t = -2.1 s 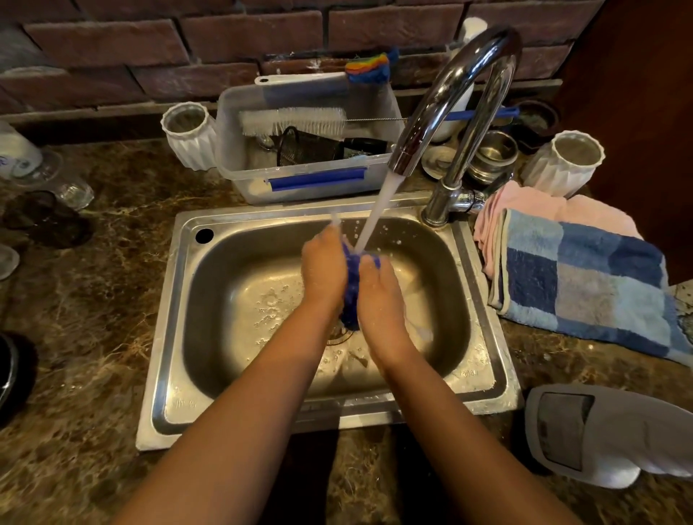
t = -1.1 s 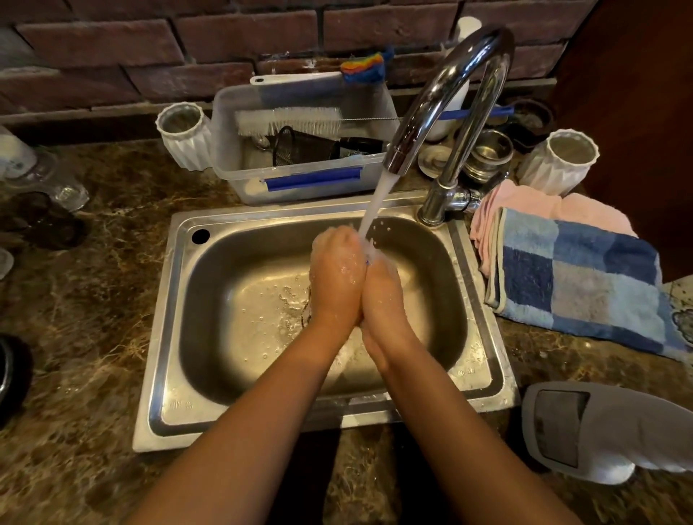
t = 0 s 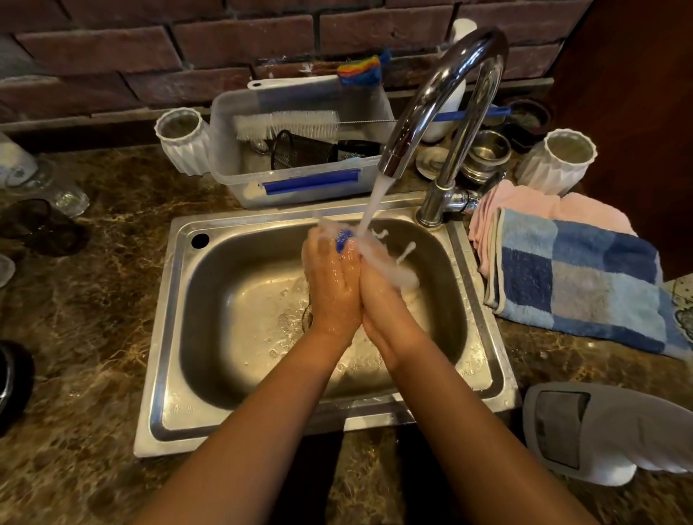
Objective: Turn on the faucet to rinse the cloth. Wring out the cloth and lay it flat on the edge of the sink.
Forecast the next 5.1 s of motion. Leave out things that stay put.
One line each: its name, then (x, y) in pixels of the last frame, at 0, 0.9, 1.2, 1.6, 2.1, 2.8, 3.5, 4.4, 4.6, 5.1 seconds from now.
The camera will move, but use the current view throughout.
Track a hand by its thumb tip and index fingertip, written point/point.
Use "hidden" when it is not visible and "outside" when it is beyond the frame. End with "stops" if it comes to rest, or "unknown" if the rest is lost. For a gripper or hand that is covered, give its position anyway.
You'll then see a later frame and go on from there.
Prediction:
blue cloth: (346, 247) (365, 283) (355, 283) (349, 285) (336, 297) (358, 299) (317, 305) (355, 312) (360, 294) (358, 301)
left hand: (354, 233)/(355, 230) (350, 253)/(366, 254) (340, 254)/(356, 254) (333, 261)/(351, 260) (318, 267)/(338, 267) (306, 294)/(315, 283) (288, 271)/(304, 265) (388, 320)/(374, 254) (393, 325)/(377, 276) (384, 326)/(383, 305)
right hand: (343, 242)/(328, 240) (394, 229)/(378, 231) (472, 204)/(492, 187) (474, 179)/(488, 166) (409, 227)/(439, 191) (420, 271)/(402, 252) (345, 322)/(330, 281) (355, 285)/(351, 211) (360, 265)/(365, 200) (375, 249)/(359, 206)

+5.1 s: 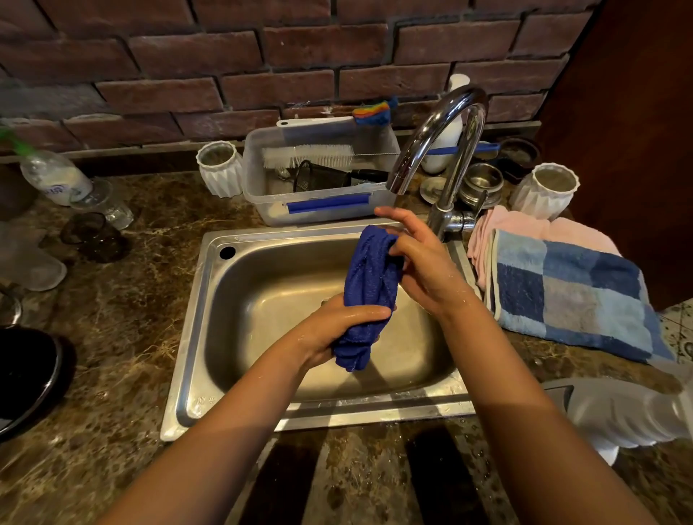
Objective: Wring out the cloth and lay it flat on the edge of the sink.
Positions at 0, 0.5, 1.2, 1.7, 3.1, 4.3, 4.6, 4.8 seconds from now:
blue cloth: (368, 294) (349, 309) (368, 320) (339, 317) (338, 309) (327, 285) (325, 320) (328, 323)
left hand: (390, 315)/(389, 301) (369, 316)/(378, 316) (387, 335)/(377, 335) (365, 306)/(359, 323) (331, 325)/(333, 308) (328, 288)/(322, 288) (352, 294)/(369, 325) (364, 344)/(354, 338)
right hand: (383, 251)/(370, 216) (417, 261)/(394, 241) (355, 259)/(363, 264) (378, 293)/(384, 235) (334, 339)/(337, 319) (365, 267)/(364, 259) (338, 290)/(336, 262) (343, 285)/(340, 267)

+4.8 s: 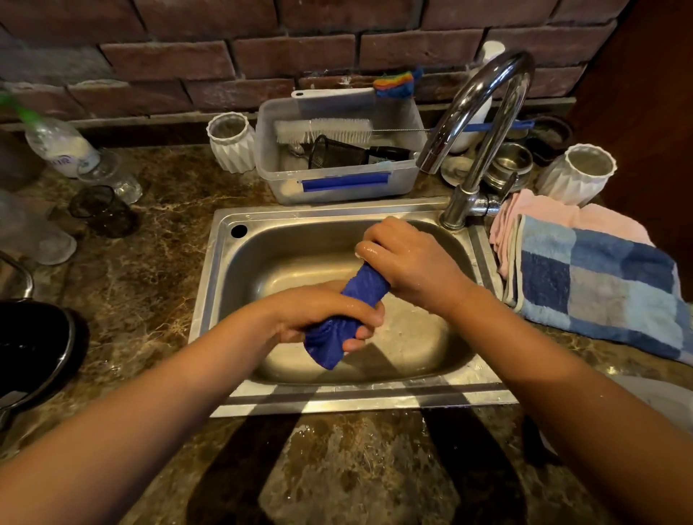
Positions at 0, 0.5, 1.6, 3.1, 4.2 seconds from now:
blue cloth: (349, 310) (367, 283) (354, 297) (341, 281) (352, 420)
left hand: (388, 333)/(376, 326) (357, 285)/(360, 265) (366, 268)/(352, 271) (327, 280)/(311, 287) (330, 437)/(334, 399)
right hand: (363, 269)/(361, 251) (357, 305)/(370, 302) (334, 292)/(347, 317) (382, 313)/(387, 282) (387, 444)/(379, 406)

